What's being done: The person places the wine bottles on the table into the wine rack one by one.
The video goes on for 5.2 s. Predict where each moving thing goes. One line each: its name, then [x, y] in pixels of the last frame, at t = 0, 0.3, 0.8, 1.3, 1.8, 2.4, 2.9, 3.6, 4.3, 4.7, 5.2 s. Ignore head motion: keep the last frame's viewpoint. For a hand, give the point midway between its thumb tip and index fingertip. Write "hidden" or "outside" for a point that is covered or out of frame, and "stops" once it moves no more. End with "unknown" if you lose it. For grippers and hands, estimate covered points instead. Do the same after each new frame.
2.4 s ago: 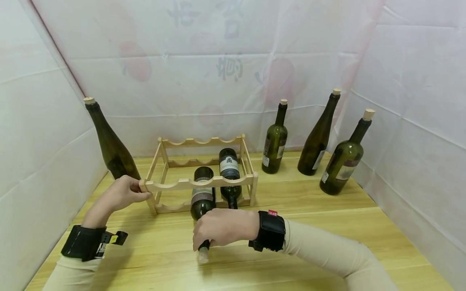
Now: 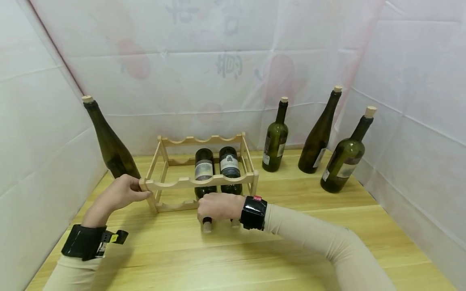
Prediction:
right hand: [211, 222] [209, 227] [209, 223] [209, 216] [208, 213] [205, 216] [204, 216] [250, 183] [334, 158] [356, 153] [370, 144]

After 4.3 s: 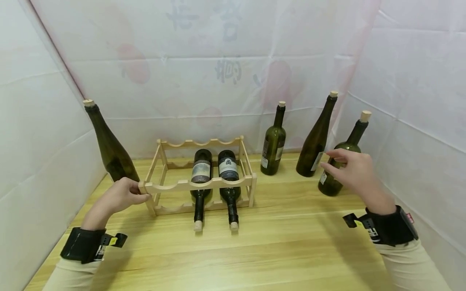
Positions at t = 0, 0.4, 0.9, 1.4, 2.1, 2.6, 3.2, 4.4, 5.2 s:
green wine bottle with large cork: [342, 161] [342, 161] [342, 161] [342, 161] [342, 161] [339, 161] [329, 163] [302, 172] [275, 184]
right hand: [330, 161] [352, 156] [365, 148] [358, 145] [351, 152] [346, 156] [335, 156] [303, 166] [271, 184]

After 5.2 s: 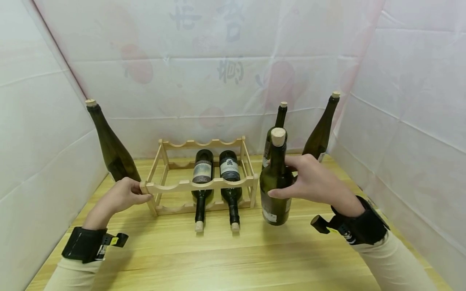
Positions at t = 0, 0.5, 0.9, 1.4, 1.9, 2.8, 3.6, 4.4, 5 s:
green wine bottle with large cork: [277, 185] [249, 199] [230, 215] [209, 238] [192, 246] [173, 249] [165, 239] [162, 240] [164, 229]
right hand: [272, 185] [247, 207] [223, 222] [202, 253] [184, 261] [167, 276] [163, 264] [155, 267] [156, 250]

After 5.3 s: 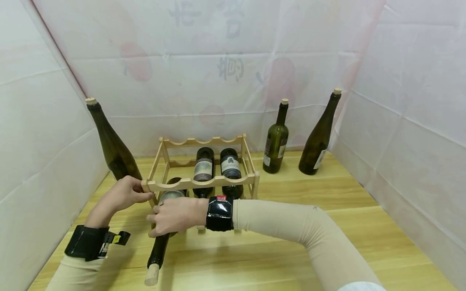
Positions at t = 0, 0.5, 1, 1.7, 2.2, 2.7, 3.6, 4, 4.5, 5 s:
green wine bottle with large cork: [168, 215] [173, 204] [174, 199] [173, 199] [174, 196] [175, 189] [178, 180] stops
right hand: [166, 237] [169, 224] [170, 223] [167, 249] [168, 251] [169, 245] [178, 227] [178, 221] [177, 222] [175, 226]

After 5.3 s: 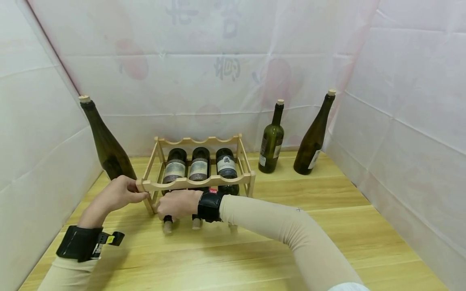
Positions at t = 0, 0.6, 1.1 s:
right hand: [172, 226] [163, 224] [175, 193]

